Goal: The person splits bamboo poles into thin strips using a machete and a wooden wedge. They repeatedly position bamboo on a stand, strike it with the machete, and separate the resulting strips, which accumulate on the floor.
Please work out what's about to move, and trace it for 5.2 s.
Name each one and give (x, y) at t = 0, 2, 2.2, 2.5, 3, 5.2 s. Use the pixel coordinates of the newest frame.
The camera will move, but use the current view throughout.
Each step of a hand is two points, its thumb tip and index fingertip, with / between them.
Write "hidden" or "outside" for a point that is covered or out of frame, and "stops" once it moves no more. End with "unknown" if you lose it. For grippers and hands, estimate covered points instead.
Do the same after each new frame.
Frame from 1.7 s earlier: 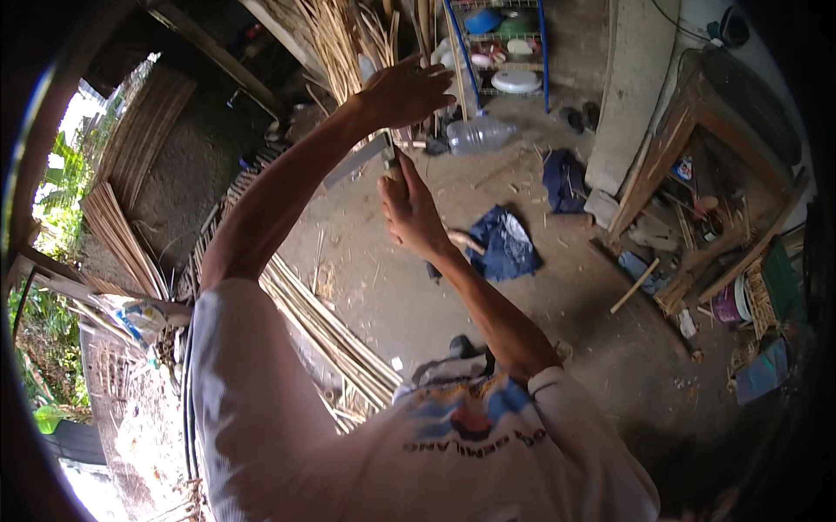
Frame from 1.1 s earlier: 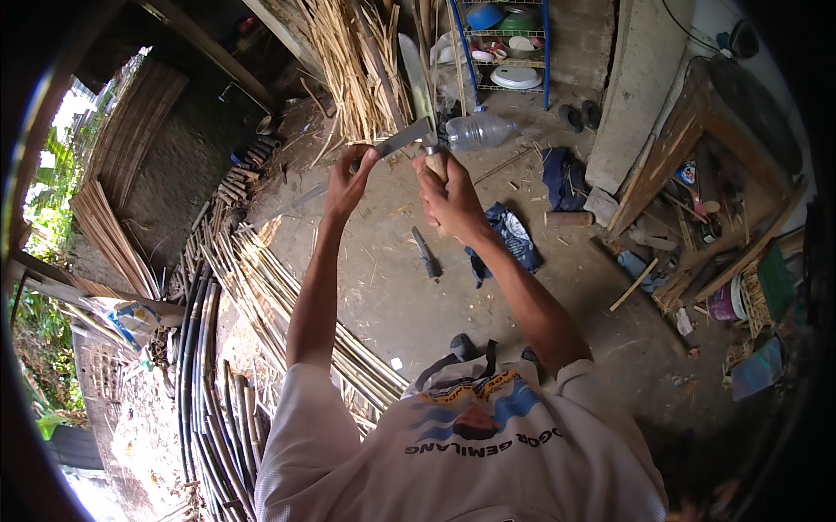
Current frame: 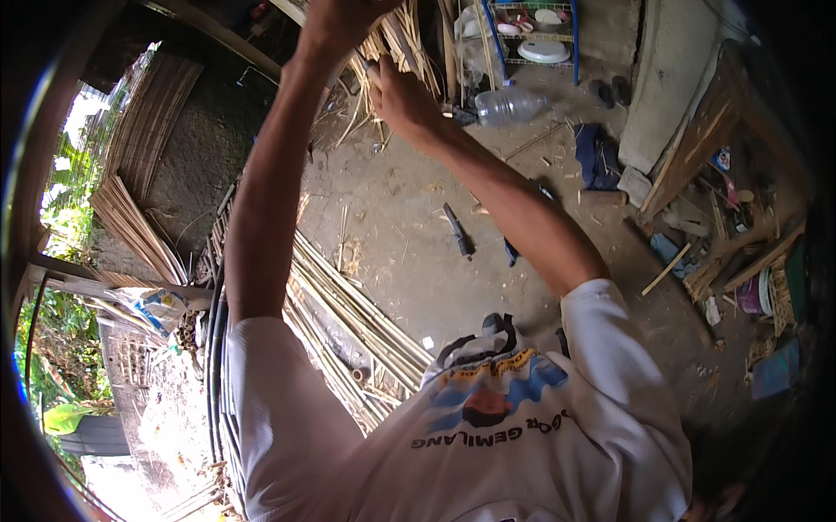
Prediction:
machete with wooden handle: (374, 63) (208, 99) (161, 142) (156, 157) (193, 150) (194, 192)
long dark-skinned bamboo strip: (327, 81) hidden (98, 247) (125, 205) (160, 155) hidden
long pale bamboo strip: hidden (156, 183) (134, 197) (156, 171) (156, 131) (149, 156)
right hand: (370, 89)/(381, 78) (195, 97)/(198, 99) (155, 149)/(161, 148) (163, 172)/(163, 151) (198, 158)/(207, 157) (192, 196)/(198, 195)

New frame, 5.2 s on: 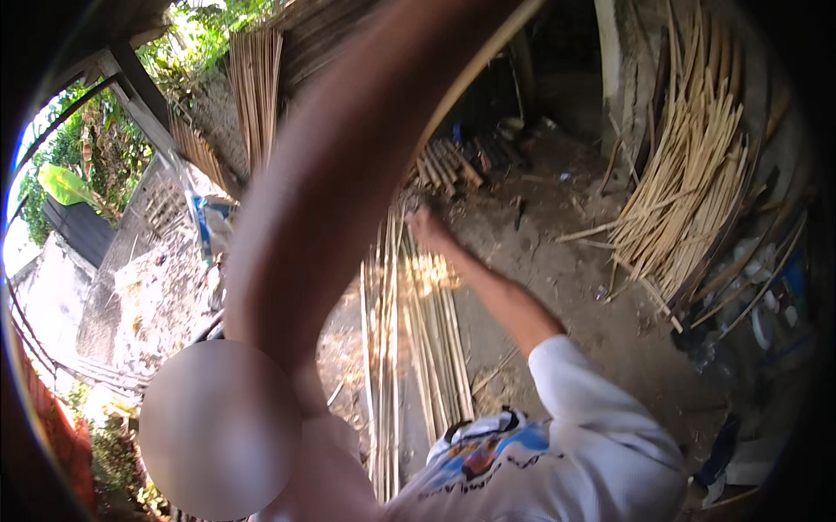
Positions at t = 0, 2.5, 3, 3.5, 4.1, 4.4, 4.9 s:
machete with wooden handle: (415, 206) (419, 195) (498, 166) (668, 173) (714, 222) (617, 295) (539, 330)
long dark-skinned bamboo strip: hidden hidden (470, 229) (651, 204) (642, 291) (704, 197) (518, 333)
long pale bamboo strip: (464, 81) hidden (520, 96) hidden hidden hidden (535, 269)
right hand: (408, 211)/(418, 217) (427, 200)/(429, 188) (500, 192)/(503, 180) (666, 209)/(659, 194) (731, 260)/(693, 266) (631, 341)/(613, 347) (532, 345)/(527, 344)

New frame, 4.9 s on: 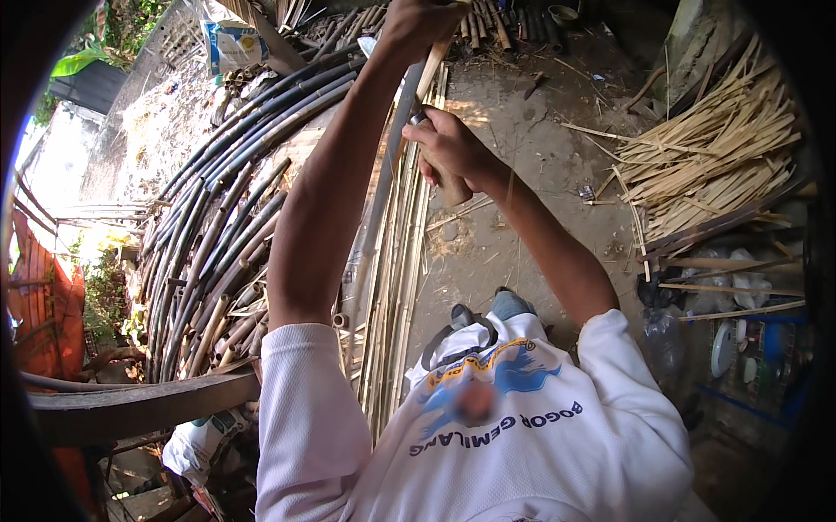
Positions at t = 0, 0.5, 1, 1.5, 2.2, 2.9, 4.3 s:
machete with wooden handle: (421, 120) (445, 68) (434, 51) (355, 73) (298, 192) (256, 278) (325, 355)
long dark-skinned bamboo strip: (401, 117) (422, 81) (426, 73) (344, 110) (298, 188) (249, 289) (251, 307)
long pale bamboo strip: (434, 63) (445, 17) (439, 10) (347, 43) (288, 103) (235, 246) (250, 296)
left hand: (466, 4)/(455, 20) outside outside outside (312, 128)/(299, 130) (203, 192)/(210, 208) (191, 191)/(199, 195)
right hand: (404, 128)/(408, 132) (453, 67)/(453, 84) (461, 79)/(468, 86) (381, 94)/(394, 104) (317, 203)/(331, 217) (279, 297)/(289, 294) (315, 347)/(325, 340)

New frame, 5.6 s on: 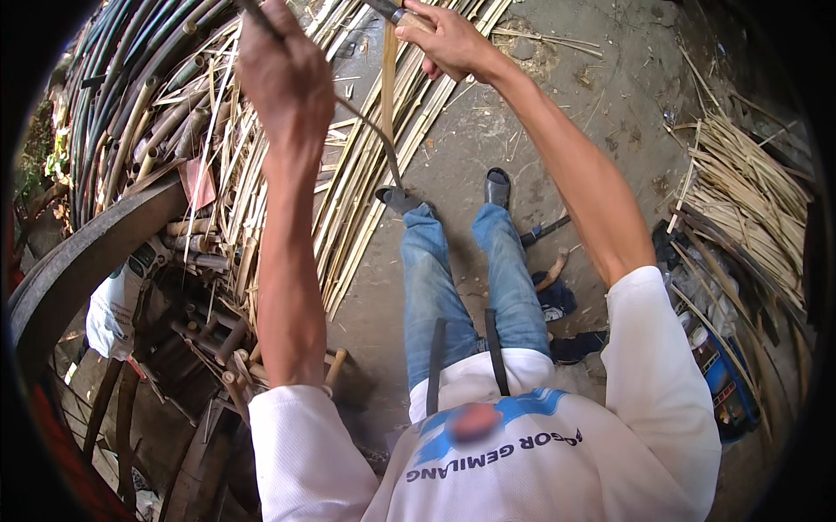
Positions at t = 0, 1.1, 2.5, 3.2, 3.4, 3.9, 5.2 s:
machete with wooden handle: (385, 9) (409, 171) (416, 189) (402, 196) (401, 202) (371, 252) (383, 305)
long dark-skinned bamboo strip: (350, 107) (379, 98) (397, 137) (393, 143) (392, 133) (387, 127) (426, 107)
left hand: outside/(301, 31) (310, 28)/(298, 24) (425, 77)/(410, 78) (455, 56)/(438, 66) (458, 45)/(438, 45) (481, 39)/(450, 50) (494, 27)/(470, 37)
right hand: (395, 37)/(399, 13) (422, 187)/(427, 179) (436, 214)/(436, 211) (424, 214)/(422, 211) (418, 225)/(422, 220) (403, 259)/(404, 250) (405, 318)/(415, 314)

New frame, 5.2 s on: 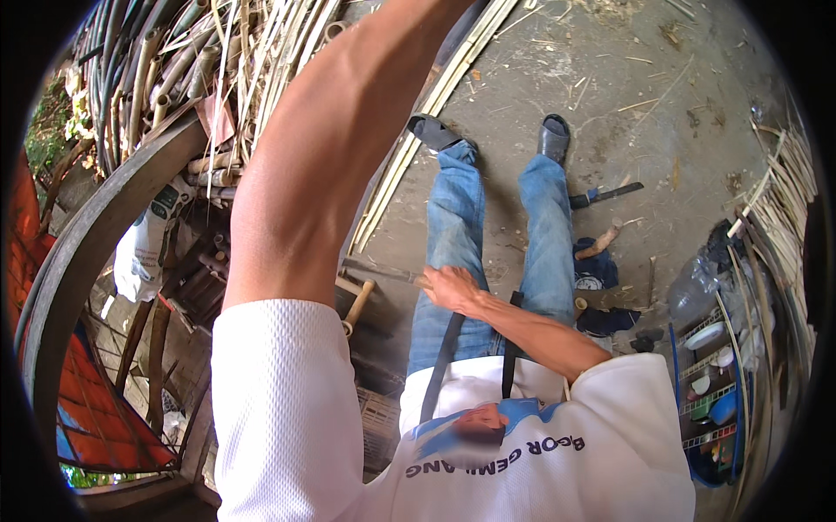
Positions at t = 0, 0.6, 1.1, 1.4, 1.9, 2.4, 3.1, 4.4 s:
machete with wooden handle: (395, 274) (600, 240) (646, 185) (635, 7) (528, 12) (526, 7) (576, 102) hidden
long dark-skinned bamboo strip: (455, 39) hidden hidden outside outside outside (615, 61) (64, 236)
long pale bamboo strip: (429, 62) (429, 62) (429, 62) (429, 62) outside outside (609, 36) hidden
left hand: outside (457, 11)/(441, 21) (341, 250)/(335, 245) (331, 272)/(325, 261) (302, 257)/(323, 251) (330, 288)/(318, 261) (370, 288)/(359, 297) (248, 377)/(265, 381)
right hand: (418, 293)/(431, 289) (581, 257)/(586, 269) (623, 170)/(611, 189) outside/(549, 7) outside/(504, 10) (467, 2)/(492, 20) (549, 93)/(552, 102) (307, 53)/(333, 56)

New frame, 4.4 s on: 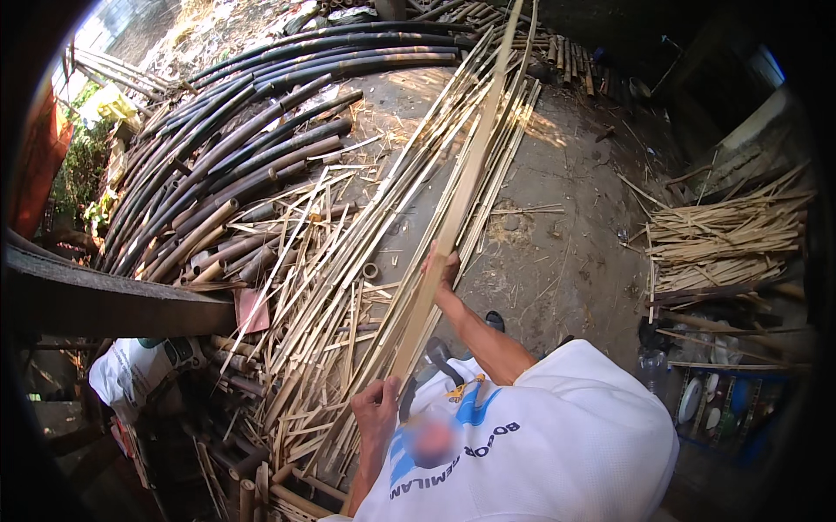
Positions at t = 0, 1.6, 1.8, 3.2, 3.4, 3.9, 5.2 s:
machete with wooden handle: hidden (501, 163) (518, 145) (712, 206) (739, 227) (677, 238) (638, 243)
long dark-skinned bamboo strip: (457, 215) (462, 215) (479, 193) (717, 196) (742, 219) (673, 152) (616, 174)
left hand: (391, 379)/(394, 398) (398, 385)/(386, 401) (409, 367)/(395, 382) (623, 161)/(602, 151) (734, 94)/(719, 91) (659, 74)/(666, 94) (612, 148)/(614, 153)
right hand: (432, 246)/(436, 252) (488, 161)/(465, 161) (512, 137)/(496, 140) (709, 202)/(716, 205) (732, 218)/(735, 222) (667, 242)/(684, 233) (627, 248)/(618, 260)

